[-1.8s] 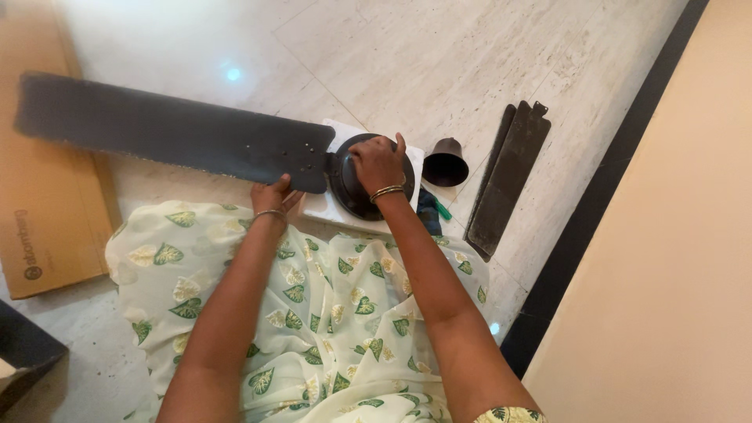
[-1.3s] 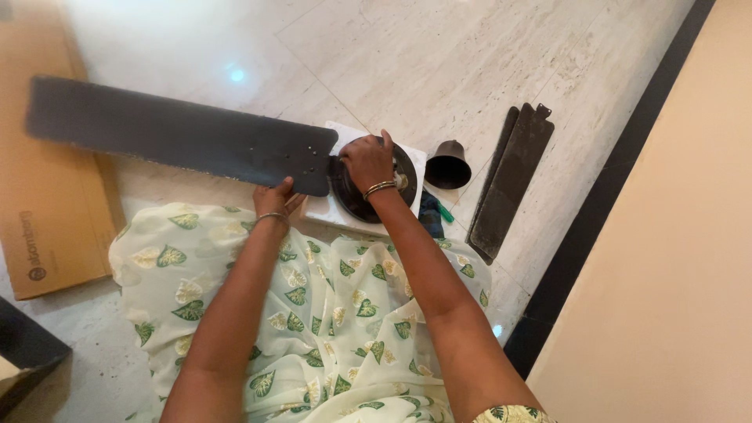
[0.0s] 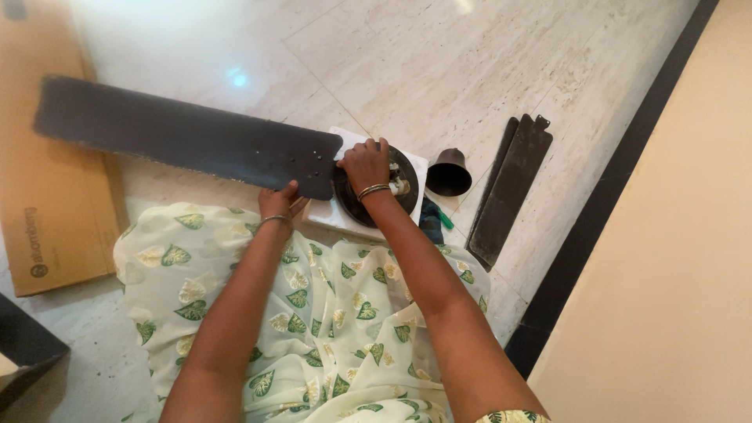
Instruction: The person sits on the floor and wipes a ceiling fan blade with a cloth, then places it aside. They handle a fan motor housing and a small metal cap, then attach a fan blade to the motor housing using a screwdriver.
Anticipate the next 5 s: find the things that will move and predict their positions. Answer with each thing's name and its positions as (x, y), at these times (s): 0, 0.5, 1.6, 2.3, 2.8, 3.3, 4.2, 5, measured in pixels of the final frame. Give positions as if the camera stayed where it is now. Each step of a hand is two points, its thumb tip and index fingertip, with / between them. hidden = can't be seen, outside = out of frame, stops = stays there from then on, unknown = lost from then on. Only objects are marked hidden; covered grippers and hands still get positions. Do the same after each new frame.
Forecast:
long dark fan blade: (188, 136) (186, 138) (185, 137) (183, 126) (187, 117) (179, 110) (187, 120) (184, 123)
right hand: (339, 161)/(350, 161) (336, 161)/(348, 159) (342, 161)/(347, 159) (343, 159)/(349, 158) (305, 230)/(315, 232) (267, 195)/(257, 177) (267, 195)/(264, 174) (361, 179)/(359, 172)

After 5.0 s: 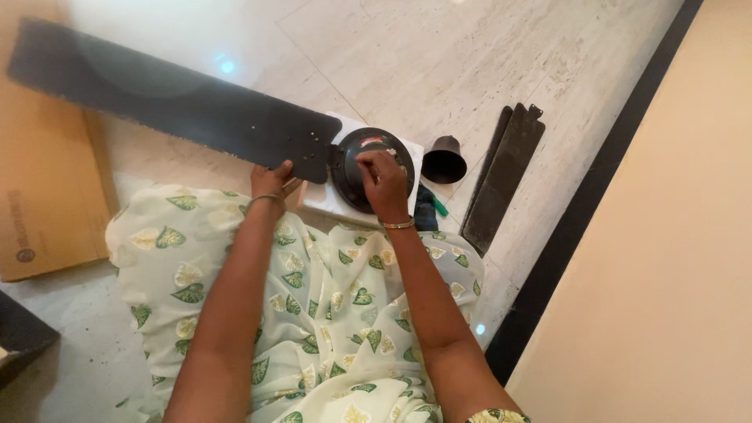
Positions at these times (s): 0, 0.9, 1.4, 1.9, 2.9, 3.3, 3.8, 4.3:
right hand: (360, 164)/(359, 156) (340, 162)/(336, 157) (340, 161)/(337, 157) (338, 161)/(336, 161) (340, 160)/(345, 159) (339, 164)/(342, 163) (335, 166)/(344, 161) (333, 168)/(343, 161)

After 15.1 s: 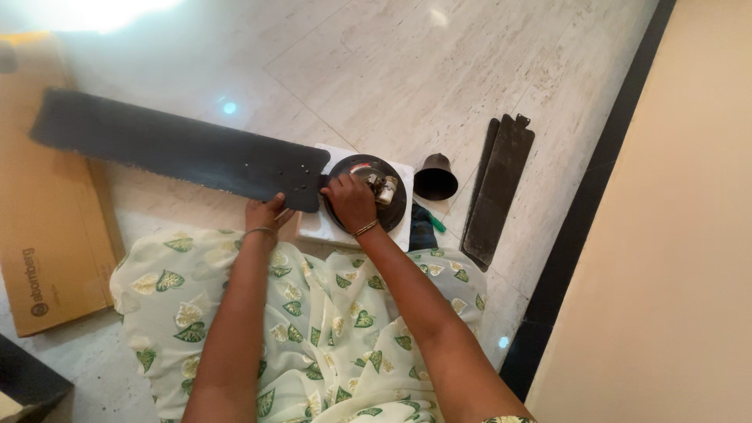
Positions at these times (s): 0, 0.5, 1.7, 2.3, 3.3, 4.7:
right hand: (323, 193)/(335, 192) (326, 195)/(335, 192) (322, 197)/(335, 191) (322, 195)/(333, 189) (325, 194)/(334, 189) (428, 228)/(434, 223)

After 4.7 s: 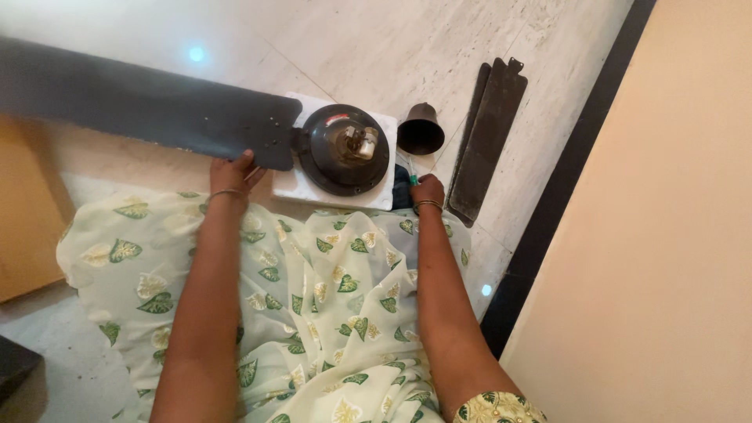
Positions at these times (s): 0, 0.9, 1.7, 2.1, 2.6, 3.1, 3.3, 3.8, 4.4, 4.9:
long dark fan blade: (135, 103) (116, 94) (114, 94) (113, 92) (114, 92) (111, 90) (113, 94) (117, 95) stops
green-handled screwdriver: (414, 177) (322, 145) (311, 139) (310, 137) (301, 133) (298, 123) (292, 128) (280, 126) (290, 120) (298, 115)
right hand: (414, 185)/(420, 180) (326, 150)/(327, 136) (316, 143)/(318, 131) (313, 141)/(316, 130) (302, 137)/(304, 115) (293, 122)/(312, 109) (295, 130)/(293, 112) (281, 135)/(280, 113) (280, 125)/(293, 114) (286, 119)/(306, 107)

